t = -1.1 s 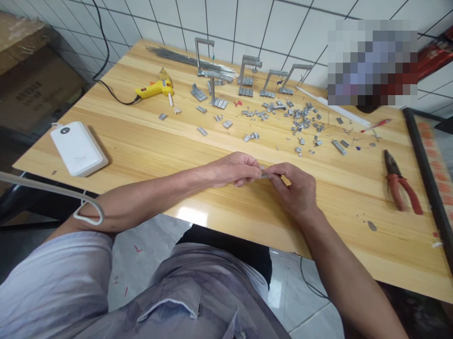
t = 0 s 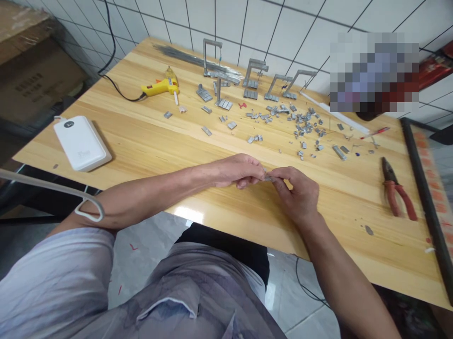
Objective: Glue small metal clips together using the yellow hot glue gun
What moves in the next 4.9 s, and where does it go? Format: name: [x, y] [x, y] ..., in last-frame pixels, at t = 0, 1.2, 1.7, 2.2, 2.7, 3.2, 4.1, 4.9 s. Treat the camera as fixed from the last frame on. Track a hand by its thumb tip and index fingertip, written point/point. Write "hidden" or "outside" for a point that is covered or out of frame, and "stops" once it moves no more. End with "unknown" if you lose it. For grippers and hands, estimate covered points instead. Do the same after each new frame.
small gray metal clip: [270, 178] [269, 178] [267, 179] [269, 178] [271, 178] [288, 172] [287, 172] [291, 161]
left hand: [264, 178]/[260, 179] [264, 179]/[258, 180] [258, 182]/[255, 181] [262, 180]/[259, 179] [263, 180]/[260, 179] [265, 177]/[263, 177] [271, 173]/[269, 177] [270, 167]/[267, 174]
right hand: [272, 175]/[265, 176] [272, 177]/[264, 178] [270, 180]/[263, 180] [272, 179]/[268, 179] [275, 182]/[268, 179] [289, 172]/[290, 170] [288, 172]/[289, 169] [290, 162]/[291, 159]

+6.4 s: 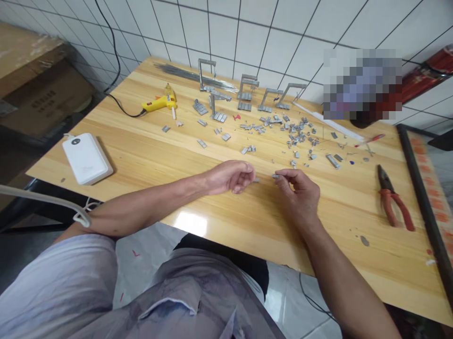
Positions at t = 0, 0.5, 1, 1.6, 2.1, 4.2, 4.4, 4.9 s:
yellow hot glue gun: [159, 104] [159, 104] [159, 104] [159, 104] [159, 104] [164, 101] [164, 109] [164, 137]
left hand: [252, 170]/[252, 179] [243, 145]/[250, 152] [237, 158]/[234, 159] [227, 157]/[227, 161] unknown

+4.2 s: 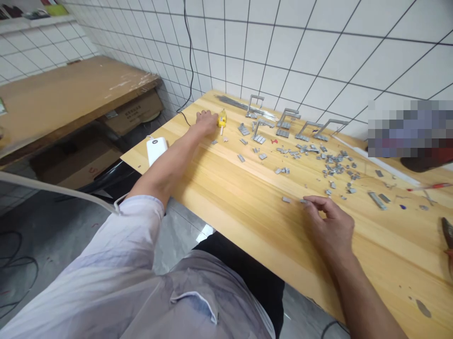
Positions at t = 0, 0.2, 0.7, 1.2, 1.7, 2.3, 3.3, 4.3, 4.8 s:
yellow hot glue gun: [217, 121] [216, 127] [213, 150] [215, 153] [215, 153] [215, 153] [216, 152] [214, 133] [223, 118]

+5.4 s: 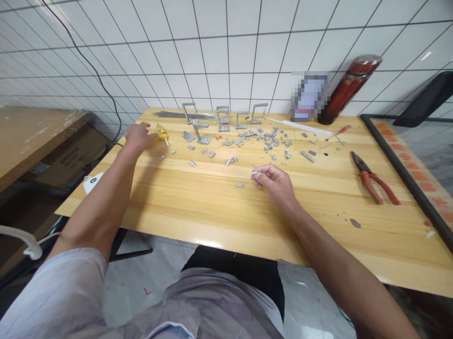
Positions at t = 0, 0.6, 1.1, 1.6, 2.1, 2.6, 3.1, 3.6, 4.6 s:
small gray metal clip: [255, 174] [248, 180] [244, 179] [246, 181] [244, 181] [242, 181] [244, 182] [244, 182] [248, 185]
left hand: [160, 134]/[156, 130] [251, 182]/[245, 184] [244, 182]/[242, 184] [244, 184]/[243, 180] [243, 183]/[245, 179] [244, 181]/[238, 183] [245, 182]/[239, 184] [241, 178]/[239, 186] [238, 187]/[240, 183]
right hand: [252, 174]/[253, 174] [252, 179]/[245, 181] [246, 183]/[245, 180] [247, 183]/[247, 184] [247, 182]/[245, 183] [243, 185]/[245, 182] [246, 184]/[245, 183] [247, 183]/[245, 182] [254, 185]/[249, 183]

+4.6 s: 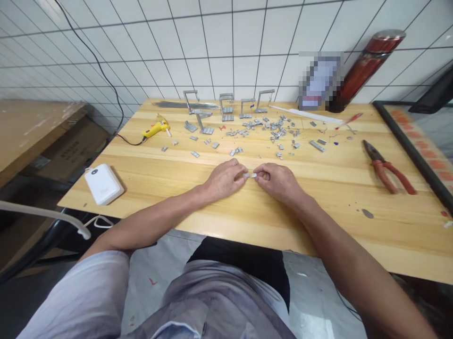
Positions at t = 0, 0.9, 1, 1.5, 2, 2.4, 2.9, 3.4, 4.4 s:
small gray metal clip: [253, 175] [253, 177] [252, 178] [252, 179] [253, 179] [252, 179] [252, 178] [255, 177] [260, 167]
left hand: [244, 178]/[246, 174] [246, 179]/[249, 179] [246, 178]/[248, 180] [247, 178]/[248, 180] [247, 178]/[249, 180] [248, 178]/[248, 181] [246, 179]/[249, 177] [250, 176]/[250, 172] [169, 120]/[161, 117]
right hand: [260, 176]/[254, 174] [257, 178]/[253, 177] [256, 178]/[254, 178] [255, 178]/[253, 180] [256, 178]/[254, 180] [256, 178]/[253, 180] [257, 179]/[254, 179] [260, 178]/[257, 178] [258, 166]/[259, 166]

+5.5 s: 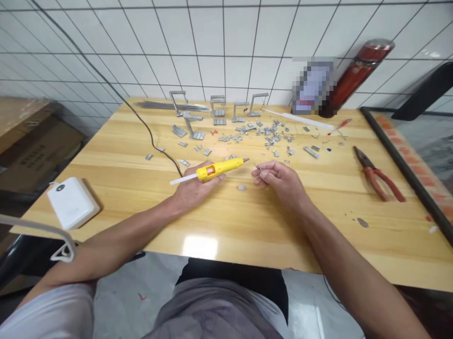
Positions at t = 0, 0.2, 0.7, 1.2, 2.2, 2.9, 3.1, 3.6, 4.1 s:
yellow hot glue gun: [216, 169] [217, 175] stops
small gray metal clip: [256, 170] [257, 172] [256, 177] [254, 177] [254, 178] [256, 185] [262, 176] [255, 185] [256, 181]
left hand: [223, 175]/[217, 177] [224, 181]/[218, 184] [227, 184]/[217, 188] [231, 181]/[225, 177] [231, 182]/[226, 176] [231, 184]/[223, 181] stops
right hand: [257, 172]/[258, 169] [256, 176]/[255, 171] [255, 178]/[252, 173] [255, 179]/[251, 176] [256, 179]/[253, 177] [261, 186]/[258, 186] [266, 177]/[263, 177] [261, 187]/[257, 185] [261, 182]/[257, 183]

